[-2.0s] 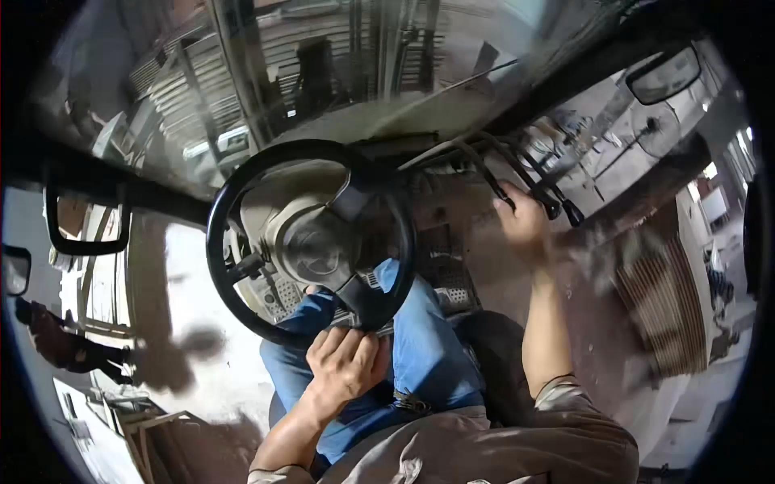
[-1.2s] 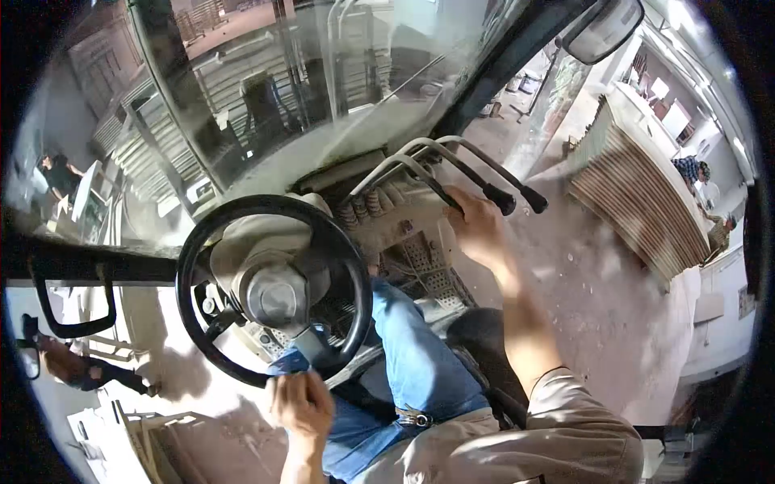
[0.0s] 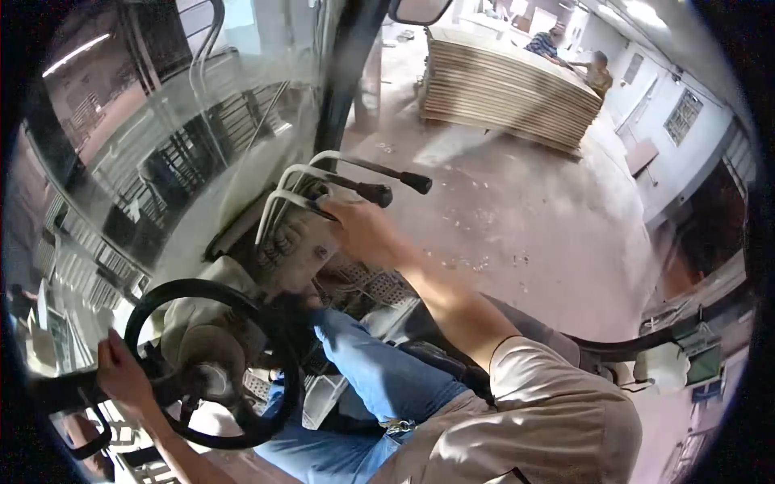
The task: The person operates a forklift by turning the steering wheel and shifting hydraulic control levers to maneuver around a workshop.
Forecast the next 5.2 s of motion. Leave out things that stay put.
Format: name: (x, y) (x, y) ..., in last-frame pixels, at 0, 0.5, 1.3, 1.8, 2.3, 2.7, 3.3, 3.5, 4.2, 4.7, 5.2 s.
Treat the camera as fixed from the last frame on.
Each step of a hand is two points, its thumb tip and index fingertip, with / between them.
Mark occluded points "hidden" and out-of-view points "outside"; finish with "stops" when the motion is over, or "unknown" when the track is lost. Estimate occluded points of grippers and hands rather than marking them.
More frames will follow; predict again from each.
black steering wheel: (213, 364) (227, 364) (182, 407) (182, 433) (223, 453) outside (574, 241) (576, 284) (614, 405) hidden hidden
hydraulic lever with black grip: (303, 202) (308, 204) (263, 247) (245, 276) (297, 308) (170, 364) (547, 138) (586, 161) (648, 230) outside outside
left hand: (114, 336)/(118, 342) (182, 253)/(179, 273) (99, 354)/(106, 366) (243, 478)/outside (318, 455)/(308, 453) (212, 453)/(223, 469) (597, 239)/(597, 255) (603, 324)/(600, 339) outside unknown
right hand: (327, 225)/(319, 204) (345, 233)/(333, 211) (295, 266)/(291, 244) (287, 302)/(280, 277) (328, 327)/(319, 303) (210, 368)/(196, 349) (562, 159)/(554, 149) (598, 182)/(592, 169) (660, 253)/(654, 236) outside outside

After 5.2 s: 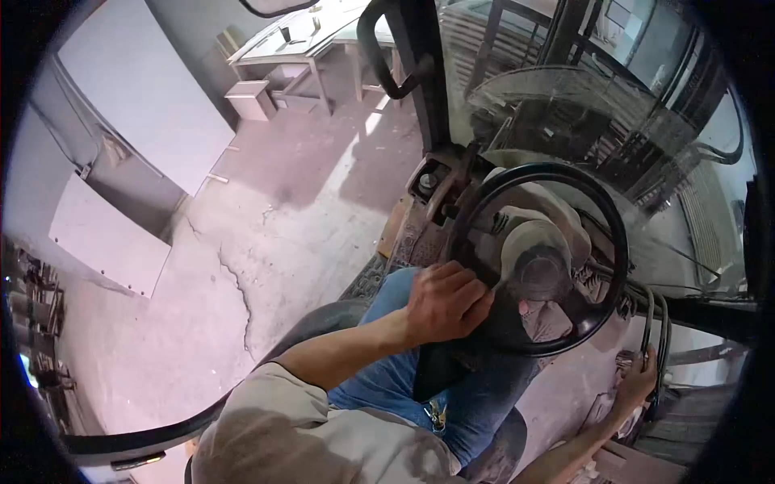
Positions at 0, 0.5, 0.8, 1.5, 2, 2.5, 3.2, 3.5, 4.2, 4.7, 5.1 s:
black steering wheel: (536, 259) (409, 352) (403, 348) (235, 433) (167, 409) (416, 464) (371, 481) (305, 433) (317, 462) (278, 461) (247, 416)
hydraulic lever with black grip: (649, 319) (569, 413) (538, 444) (431, 472) (329, 472) outside outside outside outside outside outside
left hand: (486, 300)/(476, 299) (408, 460)/(409, 453) (465, 446)/(470, 437) (216, 410)/(219, 403) (145, 380)/(147, 374) (413, 431)/(401, 417) outside outside outside outside outside
right hand: (640, 359)/(649, 349) (547, 441)/(563, 430) (524, 448)/(538, 439) outside outside/(334, 478) outside outside outside outside outside outside

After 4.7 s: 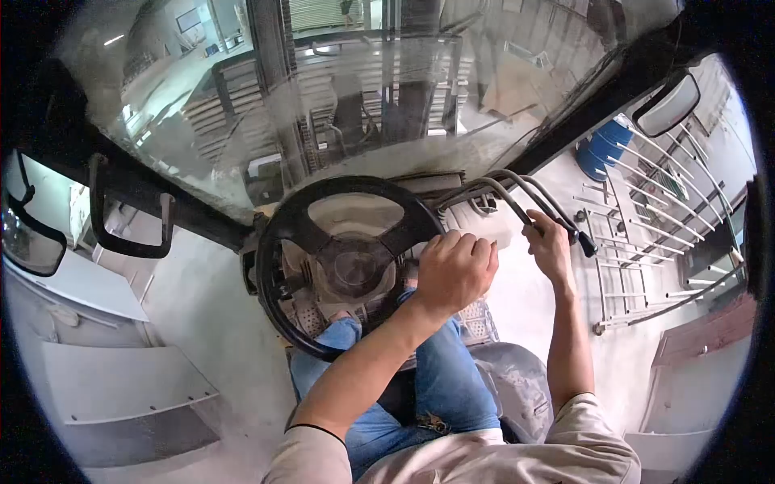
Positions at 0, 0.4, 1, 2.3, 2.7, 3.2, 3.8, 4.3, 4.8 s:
black steering wheel: (352, 267) (289, 285) (227, 362) (311, 307) (340, 293) (353, 266) (384, 266) (420, 268) (531, 320)
hydraulic lever with black grip: (509, 198) (466, 208) (423, 294) (498, 224) (509, 216) (503, 203) (519, 204) (528, 209) (609, 260)
left hand: (493, 248)/(478, 257) (430, 254)/(411, 263) (323, 369)/(315, 360) (465, 243)/(447, 254) (488, 229)/(470, 240) (488, 232)/(472, 242) (403, 356)/(390, 364) (367, 196)/(356, 212) (549, 250)/(537, 240)
right hand: (527, 228)/(528, 213) (492, 244)/(494, 225) (454, 342)/(456, 316) (519, 259)/(521, 241) (528, 250)/(529, 233) (521, 233)/(522, 219) (535, 232)/(536, 219) (541, 235)/(541, 224) (610, 278)/(610, 269)

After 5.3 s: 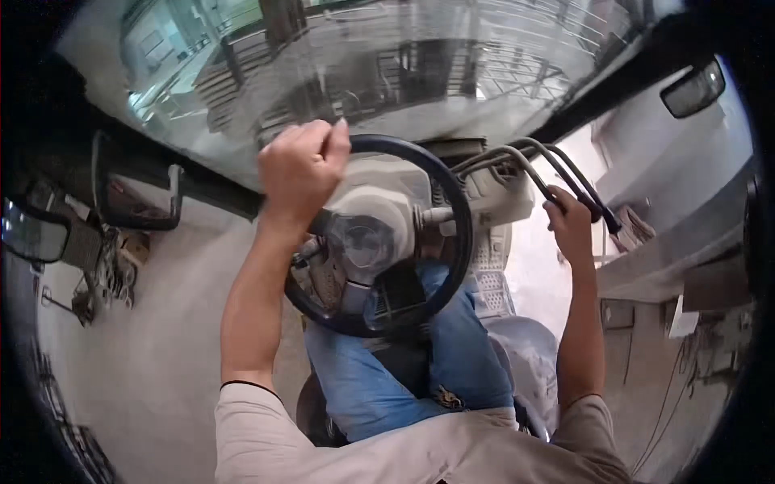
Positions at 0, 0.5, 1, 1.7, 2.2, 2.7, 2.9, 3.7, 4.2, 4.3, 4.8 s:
black steering wheel: (372, 237) (334, 252) (367, 234) (379, 233) (433, 247) (364, 175) (348, 159) (213, 145) (220, 163) (220, 164) (205, 171)
hydraulic lever with black grip: (532, 171) (522, 170) (526, 165) (533, 165) (508, 131) (486, 105) (478, 96) (354, 95) (345, 97) (343, 98) (350, 104)
left hand: (340, 126)/(325, 148) (311, 145)/(298, 166) (304, 166)/(298, 182) (418, 327)/(411, 334) (445, 334)/(425, 345) unknown
right hand: (546, 205)/(546, 190) (545, 208)/(545, 191) (548, 199)/(548, 186) (551, 197)/(552, 181) (513, 168)/(514, 167) unknown

